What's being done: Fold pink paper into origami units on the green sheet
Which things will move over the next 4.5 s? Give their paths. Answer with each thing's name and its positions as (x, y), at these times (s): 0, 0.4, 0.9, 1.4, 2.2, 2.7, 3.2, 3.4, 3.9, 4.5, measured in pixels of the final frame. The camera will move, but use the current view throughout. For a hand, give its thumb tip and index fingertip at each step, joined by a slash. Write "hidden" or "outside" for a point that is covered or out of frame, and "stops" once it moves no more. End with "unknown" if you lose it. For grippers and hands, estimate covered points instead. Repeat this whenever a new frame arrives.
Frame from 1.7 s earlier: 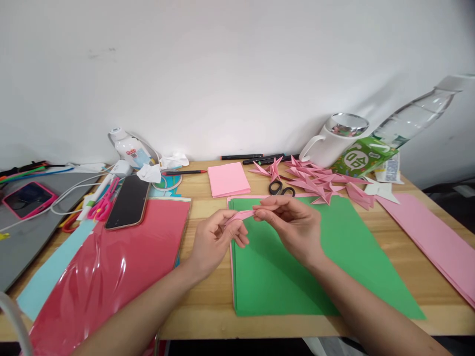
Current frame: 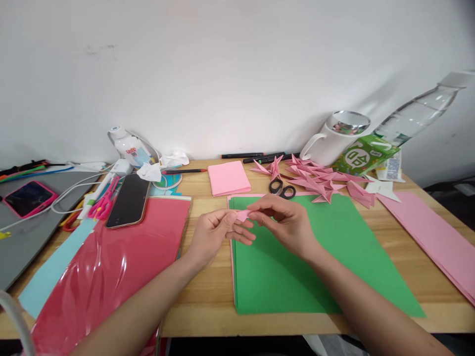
pink origami crane: (242, 216) (244, 217) (251, 215) (246, 223) (244, 219) (246, 218) (247, 218) (246, 217) (254, 212) (249, 213)
left hand: (242, 213)/(249, 219) (242, 223)/(250, 217) (244, 220)/(251, 218) (250, 226)/(250, 229) (248, 221)/(247, 227) (250, 225)/(255, 217) (251, 222)/(252, 224) (250, 222)/(250, 222) (247, 224)/(249, 221) (247, 220)/(244, 213)
right hand: (252, 215)/(249, 212) (249, 219)/(248, 213) (249, 222)/(251, 214) (247, 224)/(247, 228) (250, 221)/(245, 218) (254, 212)/(249, 211) (254, 218)/(248, 212) (250, 219)/(251, 214) (248, 221)/(253, 199) (245, 224)/(251, 219)

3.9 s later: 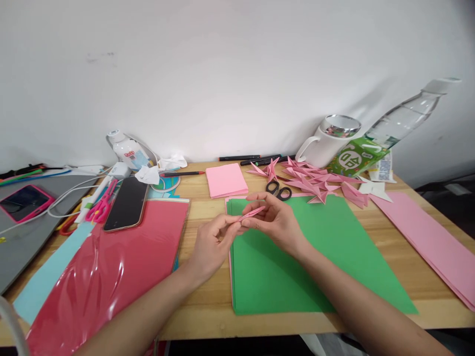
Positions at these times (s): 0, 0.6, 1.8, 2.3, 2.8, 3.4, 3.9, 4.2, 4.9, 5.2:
pink origami crane: (251, 214) (245, 215) (239, 217) (239, 217) (239, 217) (233, 219) (248, 211) (249, 212) (244, 219) (243, 221)
left hand: (244, 226)/(246, 223) (244, 221)/(241, 215) (242, 219)/(239, 219) (241, 220)/(238, 220) (242, 224)/(239, 228) (236, 219)/(231, 227) (246, 224)/(241, 228) (247, 224)/(240, 228) (246, 223)/(246, 235) (242, 222)/(242, 234)
right hand: (245, 222)/(249, 201) (242, 226)/(248, 220) (242, 218)/(241, 216) (240, 222)/(242, 221) (239, 225)/(240, 224) (236, 230)/(238, 226) (241, 225)/(246, 217) (241, 222)/(243, 221) (241, 220)/(245, 216) (249, 213)/(244, 212)

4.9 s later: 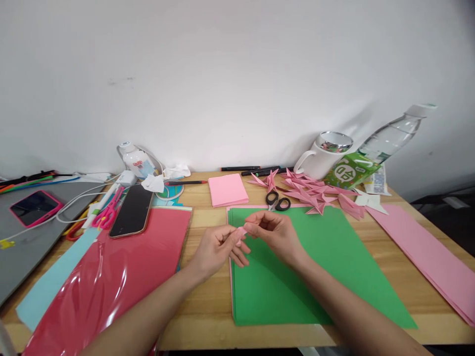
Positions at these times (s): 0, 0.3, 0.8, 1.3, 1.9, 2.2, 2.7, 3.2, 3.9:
pink origami crane: (246, 227) (245, 229) (238, 224) (284, 193) hidden hidden hidden hidden hidden
pink square paper sheet: (228, 189) (228, 189) (228, 189) (228, 189) (228, 189) (219, 182) (234, 195) (247, 226) (243, 227)
left hand: (247, 232)/(247, 243) (244, 230)/(244, 242) (238, 222)/(238, 226) (223, 222)/(227, 209) (216, 217)/(222, 205) (210, 215)/(216, 203) (220, 212)/(207, 198) (232, 223)/(240, 217) (237, 221)/(238, 215)
right hand: (243, 228)/(246, 225) (251, 222)/(246, 221) (246, 224)/(247, 222) (286, 191)/(289, 197) (256, 209)/(257, 202) (250, 214)/(251, 206) (259, 202)/(254, 196) (253, 211)/(251, 211) (252, 218)/(251, 202)

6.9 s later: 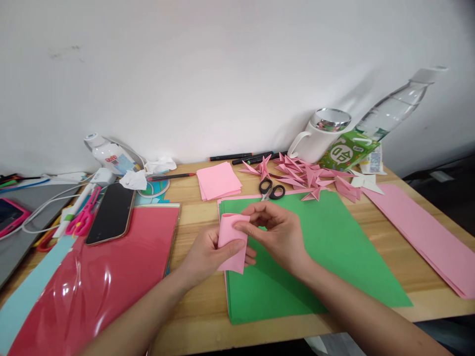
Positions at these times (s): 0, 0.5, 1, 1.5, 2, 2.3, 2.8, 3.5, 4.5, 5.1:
left hand: (248, 243)/(249, 244) (248, 241)/(246, 241) (243, 238)/(244, 239) (246, 246)/(245, 240) (249, 250)/(248, 243) (248, 248)/(247, 245) (250, 252)/(246, 247) (250, 253)/(247, 249) (249, 251)/(247, 241) (247, 243)/(241, 241)

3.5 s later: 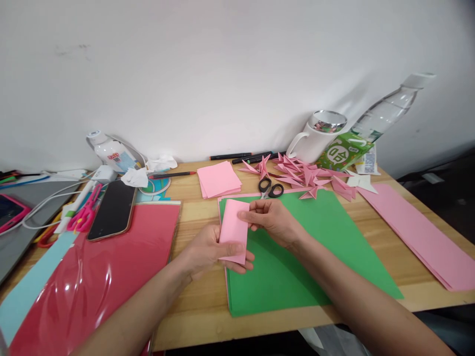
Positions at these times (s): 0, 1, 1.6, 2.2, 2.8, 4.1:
pink square paper sheet: (234, 231) (233, 235) (231, 240) (233, 240) (232, 234) (266, 256)
left hand: (250, 247)/(247, 244) (250, 245)/(247, 236) (247, 238)/(242, 237) (249, 241)/(243, 239) (243, 232)/(241, 225) (256, 256)/(258, 253)
right hand: (237, 216)/(245, 219) (236, 221)/(246, 222) (235, 219)/(241, 220) (237, 222)/(238, 216) (235, 226)/(248, 225) (273, 295)/(258, 273)

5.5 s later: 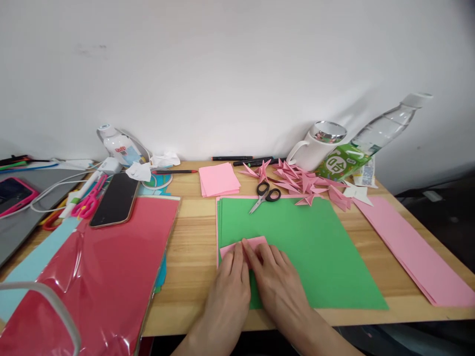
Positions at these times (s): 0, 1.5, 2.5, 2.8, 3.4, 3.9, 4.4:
pink square paper sheet: (243, 249) (243, 255) (252, 260) (248, 243) (242, 223) (245, 228) (245, 228)
left hand: (240, 278)/(251, 252) (235, 274)/(230, 255) (244, 267)/(239, 259) (246, 240)/(246, 232) (226, 220)/(230, 210) (238, 228)/(234, 218) (235, 225)/(233, 220)
right hand: (258, 264)/(244, 242) (271, 256)/(260, 235) (262, 248)/(263, 243) (262, 224)/(251, 224) (256, 217)/(256, 221) (258, 216)/(261, 222) (260, 215)/(262, 220)

